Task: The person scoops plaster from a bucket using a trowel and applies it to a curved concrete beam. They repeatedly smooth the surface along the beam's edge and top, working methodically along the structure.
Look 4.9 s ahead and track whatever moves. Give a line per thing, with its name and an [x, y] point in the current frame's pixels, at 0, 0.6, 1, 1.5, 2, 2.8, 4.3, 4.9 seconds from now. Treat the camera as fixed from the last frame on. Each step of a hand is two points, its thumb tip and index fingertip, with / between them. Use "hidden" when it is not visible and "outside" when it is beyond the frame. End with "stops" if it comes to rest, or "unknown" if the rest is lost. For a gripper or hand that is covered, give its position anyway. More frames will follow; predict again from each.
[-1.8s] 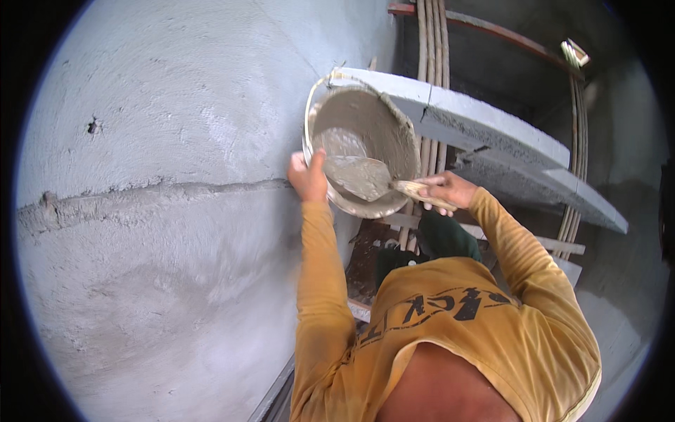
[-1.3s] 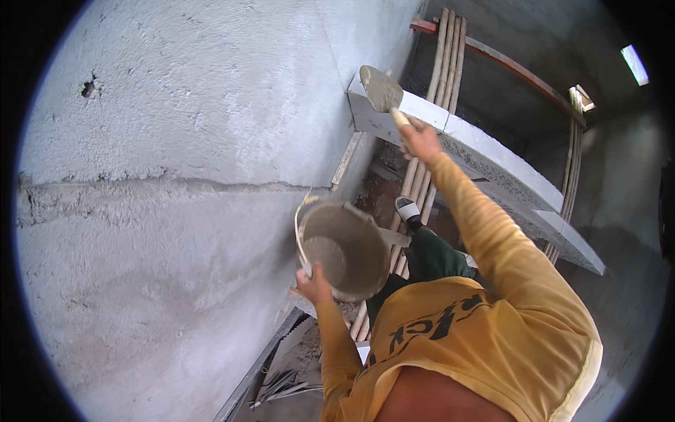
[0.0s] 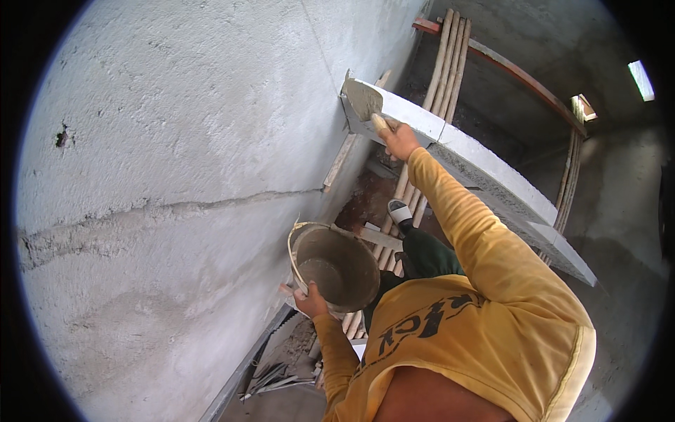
plaster-coated bucket: [333, 268] [336, 263] [342, 255] [347, 252] [330, 261] [301, 296] [262, 348] [246, 375]
wooden-handled trowel: [368, 105] [400, 100] [379, 77] [375, 73] [397, 133] [309, 280] [309, 352] [272, 331]
left hand: [311, 281]/[308, 284] [313, 280]/[311, 284] [321, 275]/[318, 281] [326, 273]/[325, 283] [314, 280]/[313, 285] [277, 297]/[272, 303] [266, 377]/[271, 386] [259, 408]/[267, 412]
right hand: [381, 131]/[382, 121] [436, 132]/[431, 112] [426, 87]/[410, 72] [423, 76]/[406, 64] [446, 155]/[431, 137] [323, 267]/[319, 262] [335, 336]/[328, 329] [328, 319]/[300, 313]

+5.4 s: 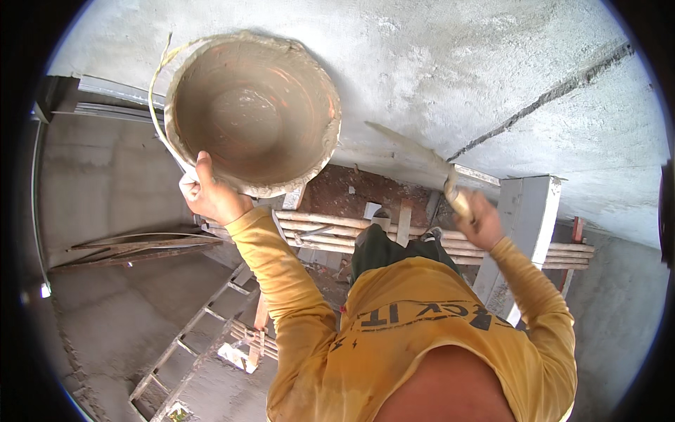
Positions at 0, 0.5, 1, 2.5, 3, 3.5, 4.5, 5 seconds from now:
plaster-coated bucket: [253, 114] [315, 134] [340, 142] [373, 202] [381, 200] [376, 200] [379, 196] [382, 202]
wooden-handled trowel: [427, 156] [396, 178] [391, 218] [567, 200] [566, 199] [571, 196] [556, 218] [560, 204]
left hand: [202, 151]/[203, 162] [287, 136]/[278, 146] [295, 150]/[288, 158] [332, 206]/[322, 211] [341, 200]/[330, 207] [336, 200]/[325, 206] [342, 191]/[329, 200] [346, 199]/[334, 205]
right hand: [457, 216]/[459, 185] [445, 194]/[435, 173] [452, 242]/[443, 229] [569, 242]/[576, 226] [572, 239]/[577, 223] [580, 234]/[583, 219] [560, 248]/[563, 242] [568, 236]/[572, 225]

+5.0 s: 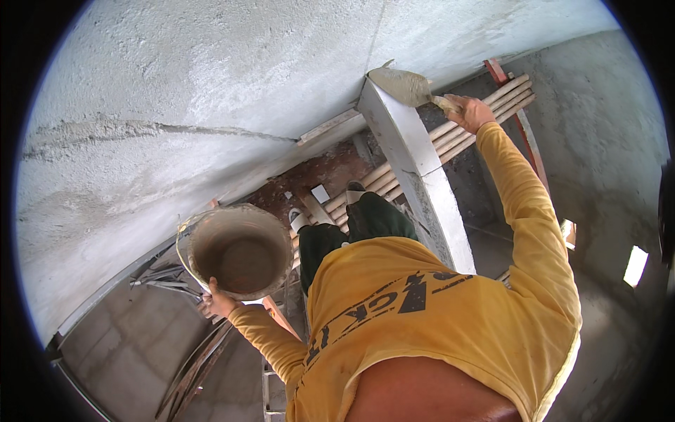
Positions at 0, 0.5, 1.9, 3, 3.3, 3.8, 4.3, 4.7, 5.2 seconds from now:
plaster-coated bucket: [241, 252] [239, 248] [241, 241] [235, 240] [234, 237] [237, 237] [236, 238] [236, 240] [224, 237]
wooden-handled trowel: [411, 90] [411, 89] [396, 106] [410, 103] [407, 101] [404, 103] [413, 99] [411, 101] [322, 173]
left hand: [212, 279]/[212, 286] [208, 274]/[208, 279] [209, 261]/[209, 267] [204, 261]/[207, 268] [205, 259]/[208, 268] [207, 253]/[206, 260] [206, 254]/[207, 263] [207, 257]/[206, 265] [201, 257]/[202, 265]
right hand: [448, 114]/[447, 96] [452, 109]/[449, 92] [418, 133]/[423, 128] [442, 127]/[439, 129] [431, 131]/[435, 125] [427, 136]/[434, 127] [445, 116]/[440, 125] [443, 129]/[443, 128] [366, 216]/[370, 205]

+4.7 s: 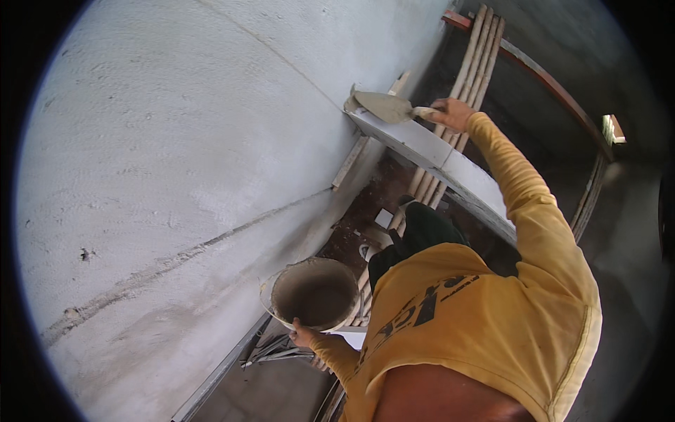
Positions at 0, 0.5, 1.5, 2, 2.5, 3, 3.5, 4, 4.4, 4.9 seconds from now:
plaster-coated bucket: [314, 295] [302, 297] [284, 319] [270, 336] [264, 339] [260, 342] stops
wooden-handled trowel: [392, 109] [350, 214] [293, 305] [261, 317] [259, 331] [283, 331] [282, 330] [261, 321] stops
left hand: [294, 319]/[297, 325] [290, 320]/[293, 327] [275, 334]/[277, 340] [259, 356]/[261, 362] [254, 361]/[255, 365] [252, 358]/[252, 362] [251, 355]/[252, 359] stops
right hand: [432, 116]/[435, 113] [401, 233]/[403, 220] [321, 308]/[311, 298] [301, 324]/[283, 315] [298, 330]/[279, 326] [309, 326]/[290, 320] [308, 324]/[289, 321] [298, 322]/[281, 317] [300, 322]/[284, 317] [283, 322]/[272, 314]

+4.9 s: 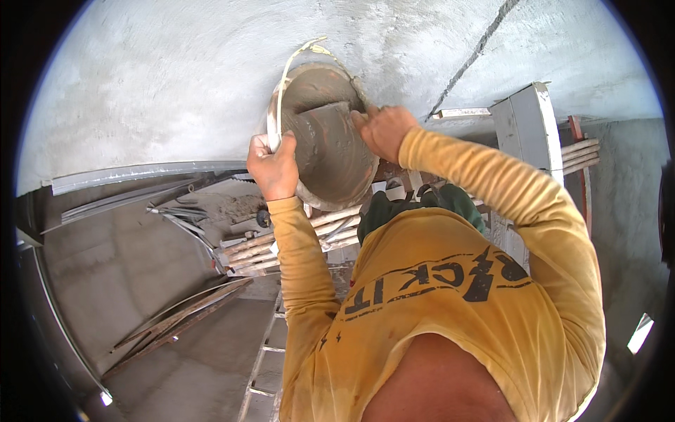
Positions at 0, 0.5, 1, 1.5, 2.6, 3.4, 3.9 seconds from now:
plaster-coated bucket: [323, 135] [335, 142] [350, 122] [341, 163] [381, 159] [389, 179] [388, 182]
wooden-handled trowel: [332, 119] [343, 156] [353, 166] [551, 126] [556, 123] [555, 85] [554, 85]
left hand: [287, 132]/[280, 141] [293, 136]/[279, 144] [287, 148]/[277, 156] [303, 167]/[297, 175] [346, 163]/[338, 173] [355, 187]/[347, 197] [355, 190]/[347, 198]
right hand: [372, 140]/[360, 122] [382, 169]/[383, 157] [415, 186]/[399, 184] [558, 171]/[552, 161] [571, 156]/[573, 146] [581, 101]/[574, 94] [581, 105]/[575, 95]

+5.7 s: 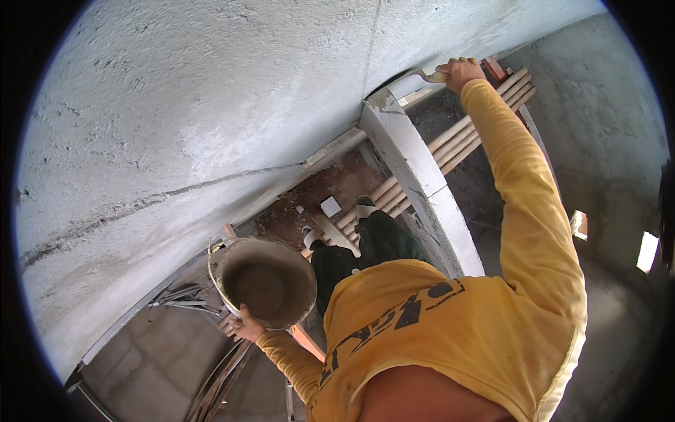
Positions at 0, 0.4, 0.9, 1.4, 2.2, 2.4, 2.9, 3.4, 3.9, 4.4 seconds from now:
plaster-coated bucket: [266, 283] [266, 279] [266, 282] [264, 277] [260, 272] [257, 272] [242, 276] [237, 277] [242, 279] [242, 279]
wooden-handled trowel: [406, 75] [412, 73] [408, 71] [410, 72] [436, 111] [424, 122] [402, 117] [394, 124] [399, 121] [385, 125]
left hand: [242, 307]/[235, 315] [242, 302]/[238, 311] [241, 302]/[241, 313] [239, 300]/[239, 309] [236, 294]/[236, 302] [233, 291]/[233, 299] [221, 294]/[221, 300] stops
right hand: [454, 76]/[442, 68] [456, 81]/[445, 71] [453, 72]/[442, 67] [455, 76]/[445, 70] [455, 147]/[455, 138] [435, 157]/[433, 151] [406, 143]/[406, 145] [401, 152]/[407, 148] [398, 165]/[410, 148] [400, 156]/[395, 150]

